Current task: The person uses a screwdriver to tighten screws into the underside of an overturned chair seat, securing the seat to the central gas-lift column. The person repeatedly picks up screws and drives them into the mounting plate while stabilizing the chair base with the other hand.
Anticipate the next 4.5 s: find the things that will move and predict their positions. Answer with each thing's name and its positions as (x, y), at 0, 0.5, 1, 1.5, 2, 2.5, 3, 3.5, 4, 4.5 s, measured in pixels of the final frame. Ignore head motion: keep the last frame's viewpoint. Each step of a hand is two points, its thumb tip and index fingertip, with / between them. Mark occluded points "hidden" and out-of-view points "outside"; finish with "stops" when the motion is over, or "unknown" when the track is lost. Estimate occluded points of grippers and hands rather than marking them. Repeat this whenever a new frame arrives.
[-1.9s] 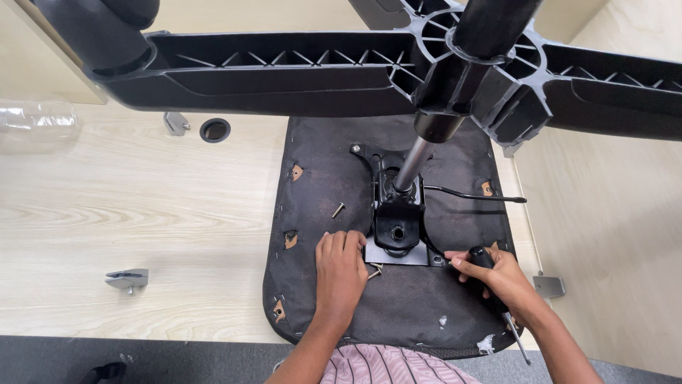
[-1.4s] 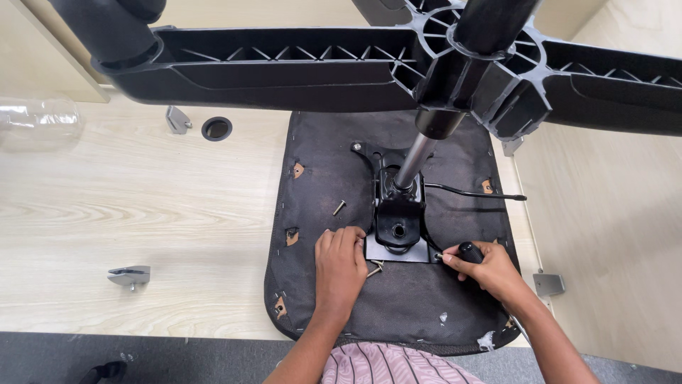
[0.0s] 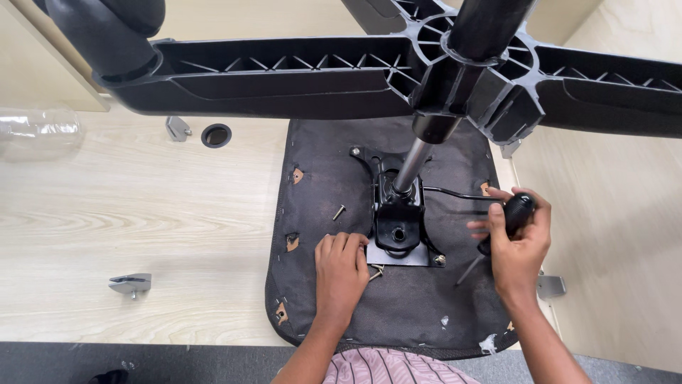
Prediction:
black-handled screwdriver: (493, 239) (512, 246) stops
left hand: (359, 247)/(362, 242) (360, 247)/(363, 242) (361, 248)/(364, 244) (360, 248)/(364, 245) (360, 248)/(365, 244) (449, 277)/(448, 252) (458, 270)/(448, 257) (455, 270)/(443, 256) (445, 264)/(443, 259) (441, 266)/(447, 259)
right hand: (496, 205)/(515, 191) (500, 240)/(495, 249) (534, 237)/(508, 239) stops

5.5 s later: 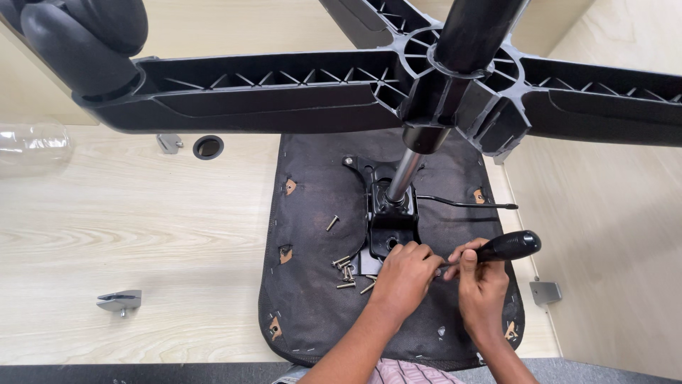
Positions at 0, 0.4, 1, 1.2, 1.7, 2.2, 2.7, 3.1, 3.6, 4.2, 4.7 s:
black-handled screwdriver: (488, 253) (495, 245) (490, 247) (487, 244) (478, 236) (474, 237) (472, 235) (472, 235) (470, 234) (469, 237) (468, 239)
left hand: (435, 274)/(439, 264) (440, 272)/(438, 261) (440, 269)/(438, 262) (440, 268)/(440, 260) (442, 267)/(439, 259) (420, 264)/(423, 244) (385, 260)/(373, 223) (383, 258)/(371, 222) (382, 258)/(371, 223) (380, 255)/(370, 224) (359, 247)/(364, 224)
right hand: (468, 249)/(467, 247) (480, 240)/(476, 240) (482, 248)/(480, 224) (487, 246)/(510, 211) (484, 232)/(516, 199) (488, 223)/(503, 199) (492, 219)/(499, 198) (491, 215)/(500, 196) (489, 216)/(497, 200) (495, 221)/(496, 208) (479, 220)/(490, 203)

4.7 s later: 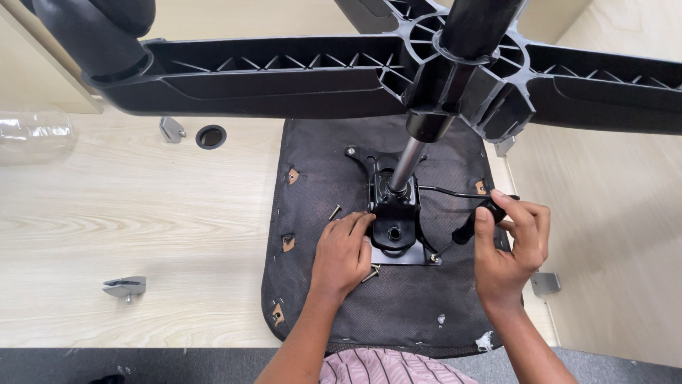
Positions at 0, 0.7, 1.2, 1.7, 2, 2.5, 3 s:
left hand: (362, 237)/(367, 213) (329, 231)/(332, 219) (342, 260)/(346, 236) (345, 266)/(349, 237) (348, 265)/(348, 233) (347, 265)/(349, 242) (346, 265)/(350, 239)
right hand: (483, 208)/(495, 191) (485, 214)/(492, 195) (486, 216)/(493, 196) (487, 216)/(497, 197) (484, 218)/(498, 197) (493, 218)/(502, 196) (491, 218)/(504, 198)

